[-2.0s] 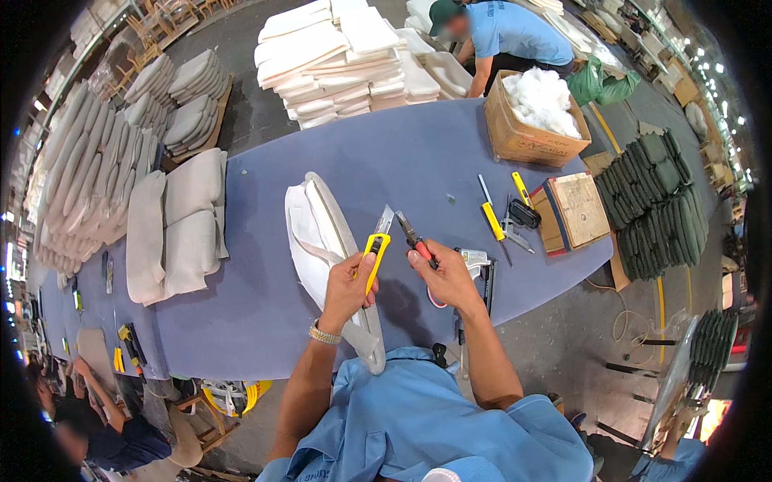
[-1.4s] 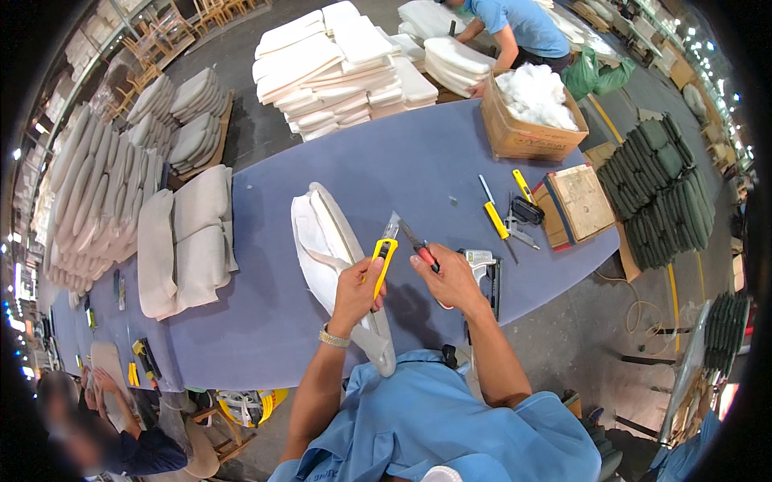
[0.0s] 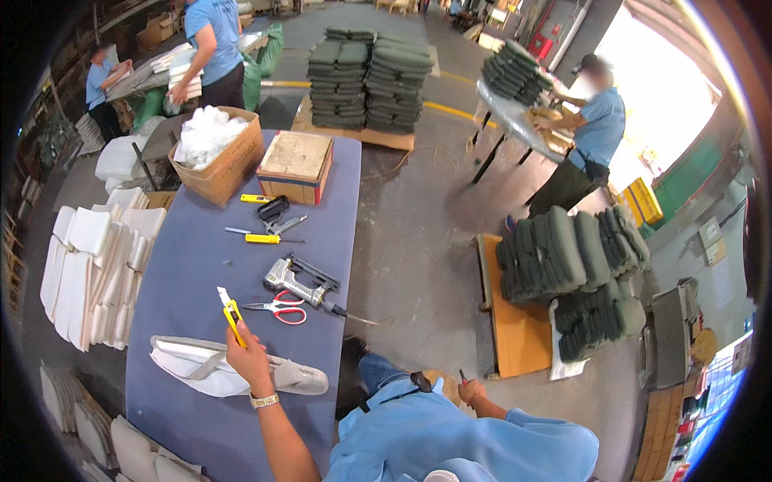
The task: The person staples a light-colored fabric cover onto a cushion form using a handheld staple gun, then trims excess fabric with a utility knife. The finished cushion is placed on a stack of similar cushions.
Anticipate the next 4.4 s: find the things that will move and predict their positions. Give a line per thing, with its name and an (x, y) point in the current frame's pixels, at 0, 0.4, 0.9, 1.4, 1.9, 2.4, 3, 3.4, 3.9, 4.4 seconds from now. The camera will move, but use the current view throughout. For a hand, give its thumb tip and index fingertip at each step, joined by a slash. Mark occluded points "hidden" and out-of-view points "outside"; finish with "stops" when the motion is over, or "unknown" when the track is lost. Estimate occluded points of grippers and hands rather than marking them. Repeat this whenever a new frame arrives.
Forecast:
yellow utility knife: (233, 319) (211, 342) (211, 342) (220, 344) (213, 366) (227, 349) (249, 331) (251, 373) (254, 372) (255, 363)
red-handled pliers: (464, 381) (414, 292) (359, 212) (366, 237) (314, 261) (298, 255) stops
light gray fabric-covered cushion: (232, 368) (232, 368) (232, 368) (232, 368) (232, 368) (232, 368) (232, 368) (232, 394) (232, 404) (230, 419)
left hand: (240, 321)/(243, 321) (219, 339)/(219, 343) (219, 340)/(218, 349) (226, 341)/(228, 351) (221, 366)/(226, 365) (229, 362)/(237, 355) (220, 400)/(197, 410) (232, 397)/(229, 382) (232, 419)/(234, 404) (214, 415)/(218, 419)
right hand: (459, 380)/(465, 389) (409, 297)/(413, 306) (355, 213)/(357, 221) (362, 234)/(361, 244) (316, 267)/(322, 269) (244, 339)/(241, 346) (240, 325)/(237, 335) (241, 368)/(243, 376) (249, 372)/(244, 374) (247, 349)/(228, 350)

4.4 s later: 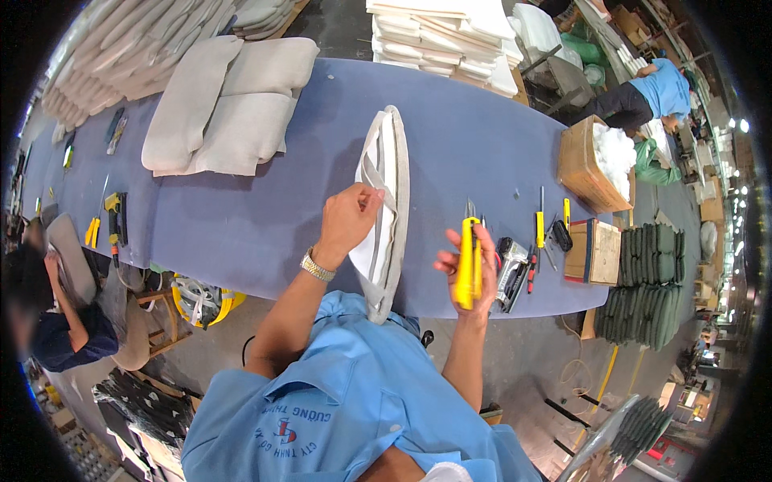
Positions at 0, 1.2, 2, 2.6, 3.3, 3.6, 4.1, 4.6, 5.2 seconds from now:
yellow utility knife: (468, 259) (439, 244) (434, 251) (439, 256) (435, 272) (433, 277) (428, 307) stops
light gray fabric-covered cushion: (382, 214) (395, 217) (396, 216) (398, 217) (394, 218) (394, 218) (393, 218) (390, 212) (388, 210)
strip of excess fabric: hidden hidden hidden (410, 175) (424, 175) (424, 174) (423, 174) (393, 184) (394, 194)
left hand: (386, 195)/(373, 194) (400, 178)/(397, 188) (409, 178)/(400, 189) (414, 183)/(406, 194) (432, 181)/(418, 189) (430, 176)/(417, 186) (424, 176)/(414, 188) (403, 225)/(388, 231) (414, 252)/(391, 259)
right hand: (487, 255)/(474, 225) (421, 234)/(436, 212) (419, 241)/(431, 219) (426, 247)/(437, 226) (421, 263)/(434, 240) (421, 267)/(434, 246) (415, 296)/(428, 275) stops

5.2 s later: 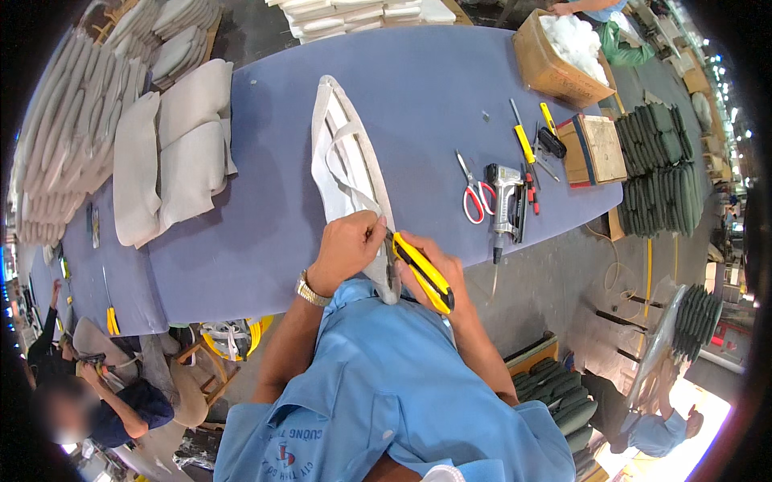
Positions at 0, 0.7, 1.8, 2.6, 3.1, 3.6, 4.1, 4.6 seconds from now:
yellow utility knife: (422, 271) (426, 298) (439, 311) (436, 174) stops
light gray fabric-covered cushion: (353, 184) (358, 190) (365, 188) (386, 166) (390, 167) (399, 164) (415, 163) (357, 199)
strip of excess fabric: (341, 169) (354, 204) (350, 207) (243, 304) (229, 352) hidden hidden hidden
left hand: (385, 218)/(367, 234) (363, 207)/(355, 228) (325, 187)/(328, 205) (242, 309)/(254, 306) (216, 357)/(223, 356) (195, 354)/(205, 360) (256, 283)/(237, 288) (278, 184)/(304, 167)
right hand: (401, 266)/(405, 236) (405, 291)/(409, 264) (416, 307)/(419, 282) (428, 148)/(437, 132) (371, 191)/(364, 164) (382, 185)/(379, 159) (414, 186)/(430, 156) (393, 259)/(381, 211)

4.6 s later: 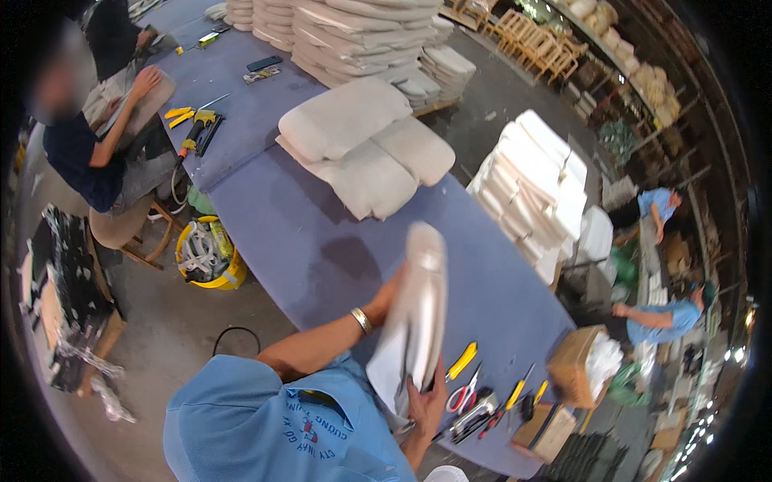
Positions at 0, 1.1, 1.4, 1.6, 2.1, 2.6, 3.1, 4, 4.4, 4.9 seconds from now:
light gray fabric-covered cushion: (413, 325) (429, 299) (418, 296) (427, 332) (422, 305) (421, 310) (413, 316) (489, 291) (494, 284) (502, 285)
left hand: (408, 269)/(420, 277) (449, 244)/(461, 233) (419, 308)/(437, 303) (443, 306)/(459, 291) (438, 308)/(438, 297) (461, 303)/(463, 284) (443, 286)/(443, 285) (506, 281)/(520, 260) (516, 297)/(529, 258) (508, 327)/(531, 270)
right hand: (411, 379)/(437, 351) (496, 312)/(498, 276) (474, 322)/(481, 289) (498, 328)/(507, 293) (445, 333)/(443, 321) (460, 316)/(468, 304) (443, 310)/(462, 297) (537, 327)/(539, 286) (528, 318)/(546, 281) (566, 317)/(567, 281)

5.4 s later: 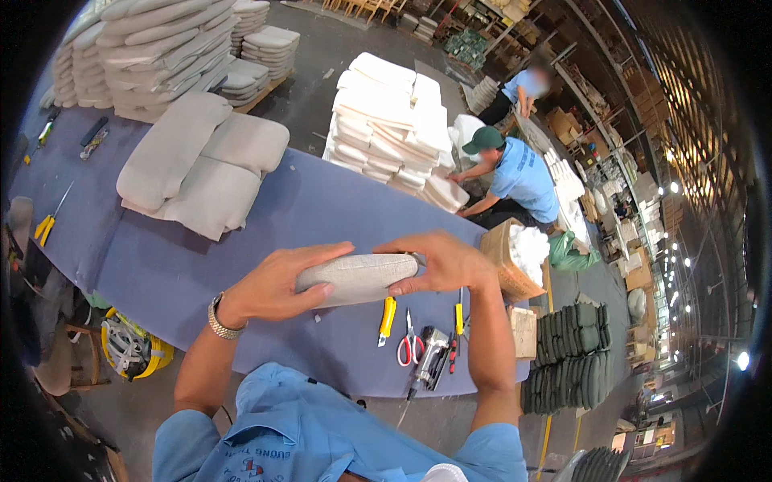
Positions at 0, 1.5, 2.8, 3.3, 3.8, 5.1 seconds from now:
light gray fabric-covered cushion: (357, 278) (387, 258) (332, 300) (336, 305) (336, 304) (360, 304)
left hand: (327, 291)/(345, 249) (402, 282)/(387, 243) (366, 289)/(357, 262) (356, 282)/(357, 266) (299, 364)/(297, 334) (361, 348)/(348, 290)
right hand: (393, 293)/(378, 251) (446, 202)/(428, 213) (380, 233)/(385, 228) (364, 282)/(376, 266) (346, 316)/(360, 300) (387, 301)/(375, 267)

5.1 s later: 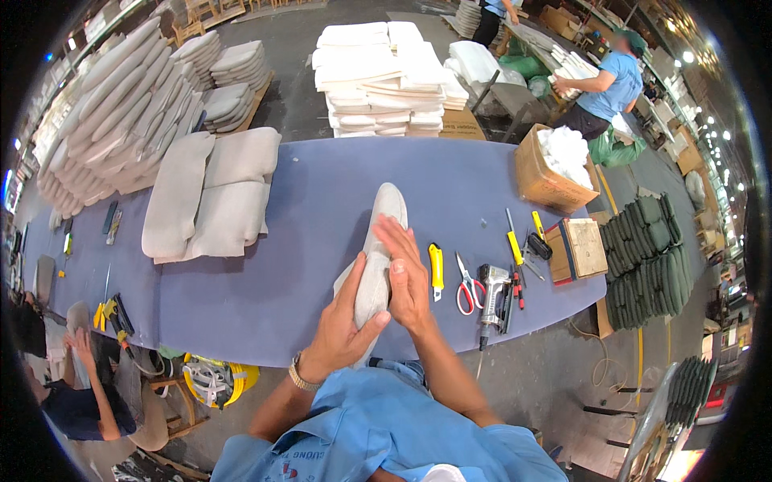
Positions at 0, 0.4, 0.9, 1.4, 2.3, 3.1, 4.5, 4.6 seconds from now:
light gray fabric-covered cushion: (375, 270) (362, 265) (321, 276) (313, 272) (329, 283) (342, 277) (255, 188) (255, 186)
tiny fabric scrap: hidden hidden (357, 290) (367, 295) (366, 330) hidden hidden hidden
left hand: (386, 317)/(358, 260) (356, 314)/(341, 259) (287, 312)/(268, 288) (270, 305)/(262, 301) (377, 322)/(379, 317) (214, 376)/(206, 379) (198, 274)/(199, 272) (174, 259)/(173, 262)
right hand: (397, 259)/(377, 226) (400, 213)/(374, 223) (391, 206)/(376, 213) (367, 297)/(372, 290) (378, 327)/(382, 322) (370, 304)/(362, 313) (280, 189)/(300, 181) (277, 187)/(295, 179)

